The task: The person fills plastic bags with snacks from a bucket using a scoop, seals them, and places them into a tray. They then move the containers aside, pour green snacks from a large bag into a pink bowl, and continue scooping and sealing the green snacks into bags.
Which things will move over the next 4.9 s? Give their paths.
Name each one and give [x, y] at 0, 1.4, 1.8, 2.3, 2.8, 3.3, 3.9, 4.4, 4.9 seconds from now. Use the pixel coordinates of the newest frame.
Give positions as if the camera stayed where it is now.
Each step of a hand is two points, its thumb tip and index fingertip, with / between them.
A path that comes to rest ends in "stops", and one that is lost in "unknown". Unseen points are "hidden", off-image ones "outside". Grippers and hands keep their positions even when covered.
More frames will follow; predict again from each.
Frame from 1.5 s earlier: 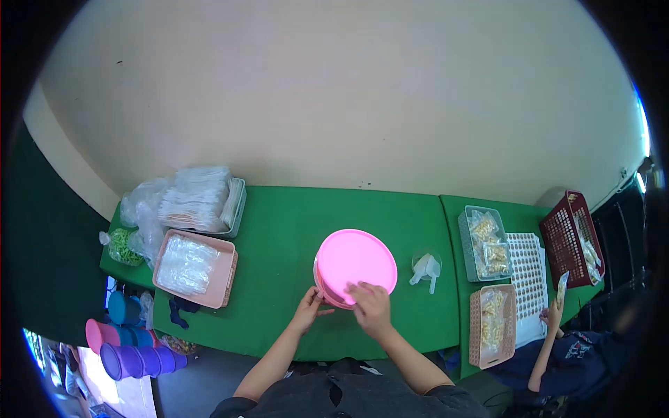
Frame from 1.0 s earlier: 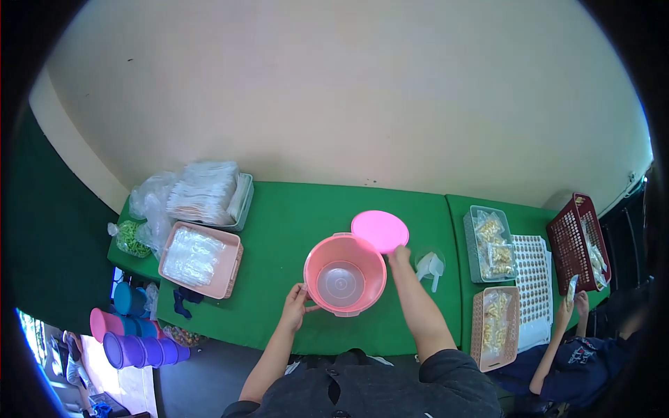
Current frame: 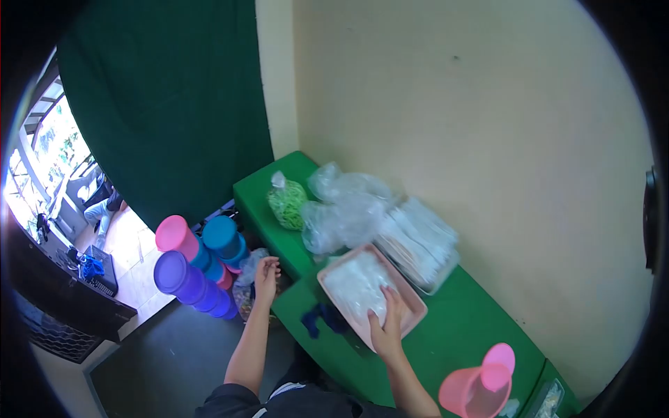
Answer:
large clear bag of green snacks: [287, 202] [357, 288] [424, 388] [410, 404] [407, 397] [416, 396] [416, 387] [416, 387] [425, 381]
left hand: [269, 261]/[272, 257] [332, 316]/[355, 315] outside [417, 413]/[436, 402] [411, 414]/[424, 406] [420, 407]/[429, 402] [415, 406]/[423, 399] [426, 407]/[430, 396] [439, 397]/[437, 392]
right hand: [372, 310]/[386, 286] [372, 339]/[382, 294] outside/[448, 405] outside/[428, 413] outside/[422, 415] outside/[426, 417] [432, 415]/[436, 408] [433, 413]/[445, 399] [463, 394]/[474, 380]

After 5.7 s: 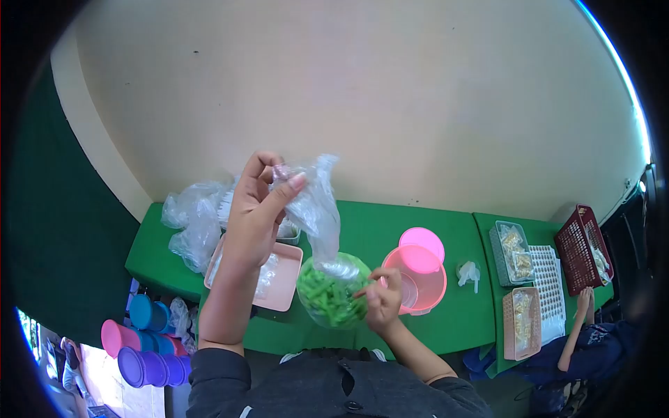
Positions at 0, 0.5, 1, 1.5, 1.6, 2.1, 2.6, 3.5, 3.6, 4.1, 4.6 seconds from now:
large clear bag of green snacks: [332, 277] [304, 254] [287, 239] [326, 301] [330, 300] [333, 288] [314, 298] [330, 275] [330, 273] [333, 265] [391, 241]
left hand: [297, 180]/[282, 170] [302, 107]/[290, 99] [273, 66]/[263, 64] [345, 145]/[329, 128] [337, 158]/[322, 138] [321, 265]/[312, 248] [293, 268]/[293, 254] [264, 215]/[247, 227] [255, 202]/[233, 221] [315, 103]/[298, 151] outside
right hand: [364, 289]/[359, 285] [369, 220]/[352, 204] [369, 216]/[364, 200] [352, 244]/[348, 221] [329, 273]/[331, 253] [350, 267]/[358, 268] [335, 283]/[335, 256] [427, 198]/[428, 202] [436, 192]/[430, 187] [353, 304]/[363, 248] [340, 340]/[332, 302]

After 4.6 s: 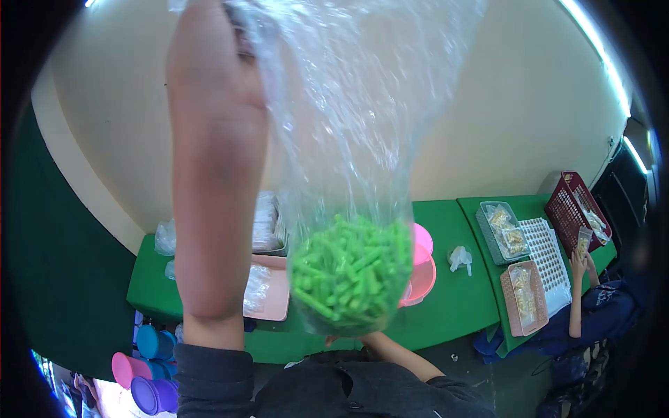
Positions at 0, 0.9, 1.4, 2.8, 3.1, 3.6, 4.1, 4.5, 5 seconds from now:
large clear bag of green snacks: [351, 230] [454, 213] [494, 270] [485, 272] [490, 266] [501, 266] [497, 262] [504, 257] [516, 244]
left hand: outside [222, 137]/[308, 106] [401, 223]/[403, 217] [394, 222]/[386, 226] [404, 209]/[401, 219] [397, 235]/[397, 244] [388, 236]/[387, 244] [388, 246]/[385, 247] [384, 253]/[380, 256]
right hand: [335, 339]/[323, 304] [529, 293]/[523, 271] [551, 323]/[546, 305] [548, 303]/[543, 289] [556, 302]/[551, 289] [579, 293]/[572, 276] [578, 284]/[572, 268] [575, 259]/[581, 244] [566, 230]/[572, 213]

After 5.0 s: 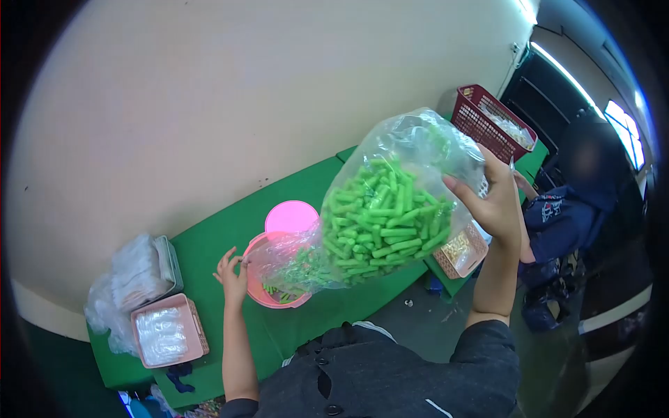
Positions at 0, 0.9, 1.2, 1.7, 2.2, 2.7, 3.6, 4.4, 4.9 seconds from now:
large clear bag of green snacks: [387, 209] [353, 187] [348, 156] [369, 132] [386, 132] [373, 155] [368, 129] [148, 305] [171, 364]
left hand: [248, 261]/[247, 264] [245, 267]/[245, 269] [247, 268]/[247, 269] [245, 265]/[245, 266] [240, 260]/[243, 263] [229, 260]/[234, 263] [223, 267]/[228, 268] [189, 334]/[164, 290] outside/[144, 417]
right hand: [451, 182]/[459, 150] [433, 119]/[433, 106] [412, 97]/[410, 71] [474, 66]/[473, 40] [538, 57]/[528, 32] [528, 68]/[517, 57] [536, 73]/[531, 59] [319, 272]/[308, 266] [295, 271]/[287, 264]

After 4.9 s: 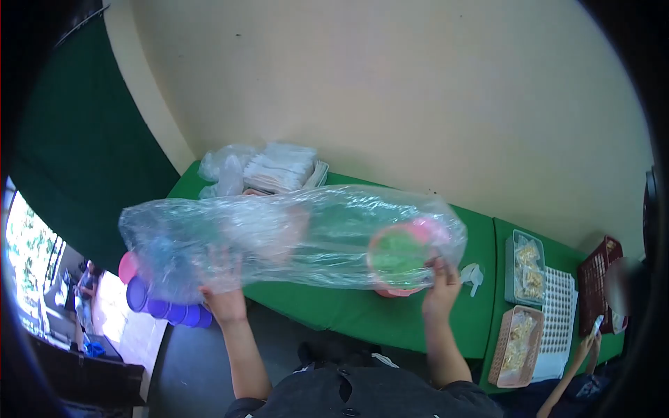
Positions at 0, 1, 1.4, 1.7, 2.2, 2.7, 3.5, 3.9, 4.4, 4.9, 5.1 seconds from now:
large clear bag of green snacks: [293, 238] [548, 192] [538, 194] [510, 170] [505, 166] [322, 136] [158, 249] [189, 281] [191, 233] [148, 225] [152, 222]
crumpled clear plastic bag: [238, 160] [238, 160] [238, 160] [238, 160] [238, 160] [238, 160] [238, 160] [238, 160] [238, 160] [233, 149] [228, 120]
left hand: [205, 288]/[202, 248] [406, 278]/[402, 279] [402, 277]/[397, 278] [398, 277]/[394, 278] [392, 269]/[388, 273] [185, 261]/[189, 251] [170, 271]/[177, 269] [181, 288]/[188, 283] [185, 241]/[189, 228] [145, 228]/[141, 226] [149, 225]/[140, 222]
right hand: [439, 262]/[435, 254] [644, 197]/[641, 182] [631, 167]/[629, 173] [616, 142]/[614, 133] [624, 133]/[620, 118] [510, 108]/[500, 111] [207, 269]/[207, 234] [216, 296]/[216, 290] [179, 202]/[181, 196] [227, 125]/[228, 121] [218, 94]/[224, 86]

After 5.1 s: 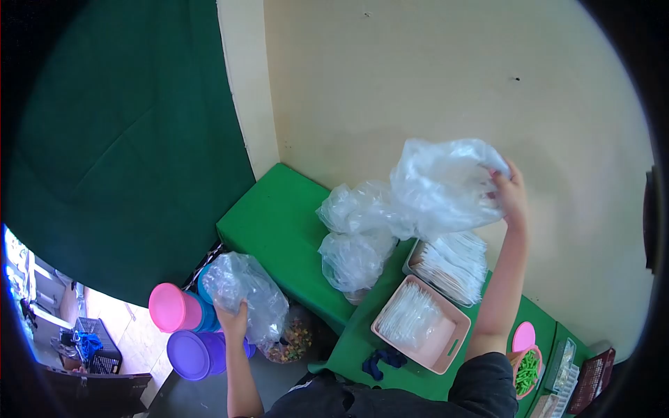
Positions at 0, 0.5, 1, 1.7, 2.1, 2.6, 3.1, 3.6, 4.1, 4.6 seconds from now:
large clear bag of green snacks: [247, 297] [382, 304] [375, 305] [289, 232] [231, 245] [238, 297] [234, 318] [248, 334] [256, 327] [276, 233]
crumpled clear plastic bag: [444, 188] [345, 213] [357, 149] [350, 155] [333, 233] [327, 330] [309, 145] [300, 194] [307, 190] [309, 188]
left hand: [244, 303]/[219, 289] [371, 295]/[366, 246] [385, 310]/[388, 291] [316, 233]/[311, 215] [213, 241]/[233, 226] [249, 297]/[242, 267] [234, 322]/[221, 311] [249, 333]/[239, 328] [259, 330]/[252, 322] [286, 237]/[262, 222]
right hand: [492, 172]/[492, 156] [388, 175]/[374, 167] [392, 144]/[375, 133] [425, 163]/[407, 151] [413, 239]/[395, 223] [310, 315]/[285, 281] [323, 152]/[318, 135] [286, 199]/[290, 189] [311, 187]/[337, 177] [308, 189]/[329, 165]

